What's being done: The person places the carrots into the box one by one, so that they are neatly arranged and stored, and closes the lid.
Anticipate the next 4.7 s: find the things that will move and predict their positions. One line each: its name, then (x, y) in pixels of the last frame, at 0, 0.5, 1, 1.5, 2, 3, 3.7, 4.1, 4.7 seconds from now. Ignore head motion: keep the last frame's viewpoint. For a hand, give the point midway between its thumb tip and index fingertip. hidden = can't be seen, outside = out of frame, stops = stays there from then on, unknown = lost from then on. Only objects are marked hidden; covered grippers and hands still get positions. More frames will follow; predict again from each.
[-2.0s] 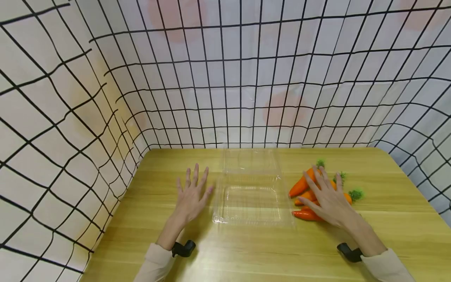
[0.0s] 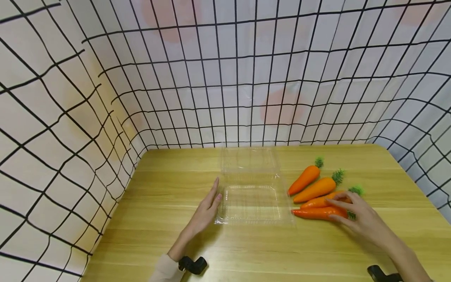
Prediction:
glossy dark orange carrot: (321, 213) (321, 213) (323, 195) (296, 186) (277, 183) (251, 186) (246, 188) stops
right hand: (329, 209) (326, 213) (331, 198) (305, 189) (284, 184) (256, 185) (251, 188) (250, 187) (263, 180)

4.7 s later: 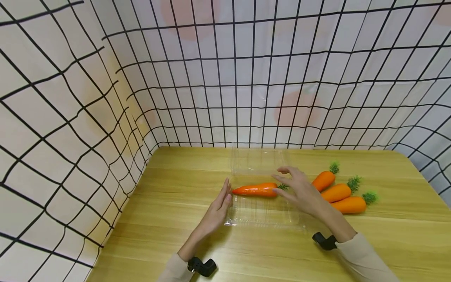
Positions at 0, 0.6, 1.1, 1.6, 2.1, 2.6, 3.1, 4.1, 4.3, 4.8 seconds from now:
light orange carrot: (347, 205) (347, 205) (347, 205) (347, 205) (347, 205) (347, 205) (343, 211) (329, 196) (321, 194) (292, 194)
right hand: (275, 183) (300, 185) (314, 190) (325, 192) (335, 195) (336, 204) (338, 209) (331, 196) (322, 194) (296, 193)

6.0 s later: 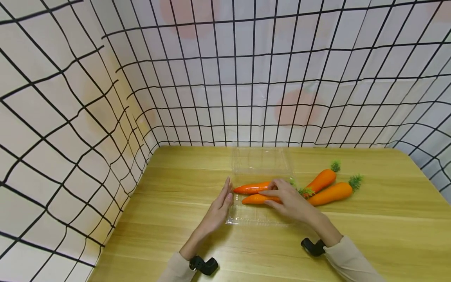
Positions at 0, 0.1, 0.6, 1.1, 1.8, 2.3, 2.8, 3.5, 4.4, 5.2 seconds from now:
light orange carrot: (266, 200) (265, 199) (258, 198) stops
light orange carrot: (333, 193) (333, 193) (333, 193) (333, 193) (333, 193) (333, 193) (333, 193) (333, 193) (331, 200) (332, 203)
right hand: (265, 197) (263, 197) (257, 197) (255, 199) (268, 196) (295, 185) (321, 183) (336, 188) (334, 198) (337, 199)

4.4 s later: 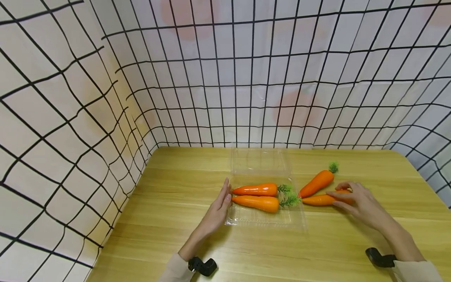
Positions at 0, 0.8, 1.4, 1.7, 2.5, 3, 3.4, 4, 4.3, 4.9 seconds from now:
light orange carrot: (328, 199) (330, 201) (337, 195) (326, 193) (289, 202) (274, 206) (266, 207) (257, 210) (256, 212) (257, 216)
right hand: (333, 199) (335, 200) (340, 196) (331, 196) (294, 200) (277, 203) (269, 206) (259, 208) stops

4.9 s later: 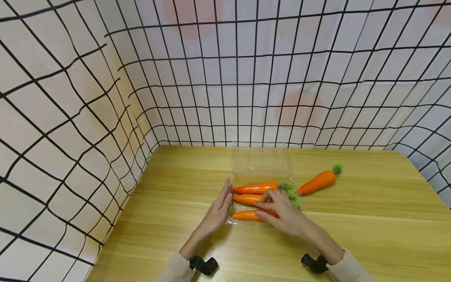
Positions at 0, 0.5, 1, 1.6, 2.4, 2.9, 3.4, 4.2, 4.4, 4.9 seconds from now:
dark orange carrot: (319, 183) (319, 183) (319, 183) (319, 183) (318, 185) (320, 188) (324, 190) (318, 178) (306, 180) (282, 181)
right hand: (258, 208) (284, 195) (307, 187) (319, 181) (320, 184) (321, 185) (326, 188) (323, 178) (312, 178) (289, 179)

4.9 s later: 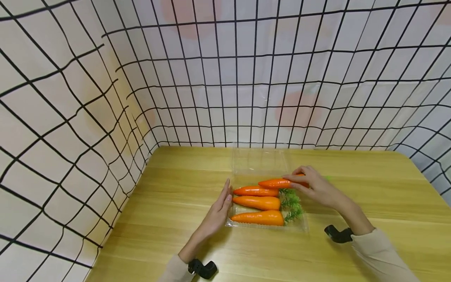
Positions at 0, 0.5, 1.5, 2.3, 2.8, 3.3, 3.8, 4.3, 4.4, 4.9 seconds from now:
dark orange carrot: (283, 183) (268, 184) (256, 184) stops
left hand: (233, 187) (233, 187) (233, 186) (233, 186) (233, 186) (232, 185) (224, 166) (227, 156) stops
right hand: (289, 180) (276, 182) (261, 183) (260, 183) (277, 178) (295, 171) (302, 160) (302, 154) (300, 154) (297, 154)

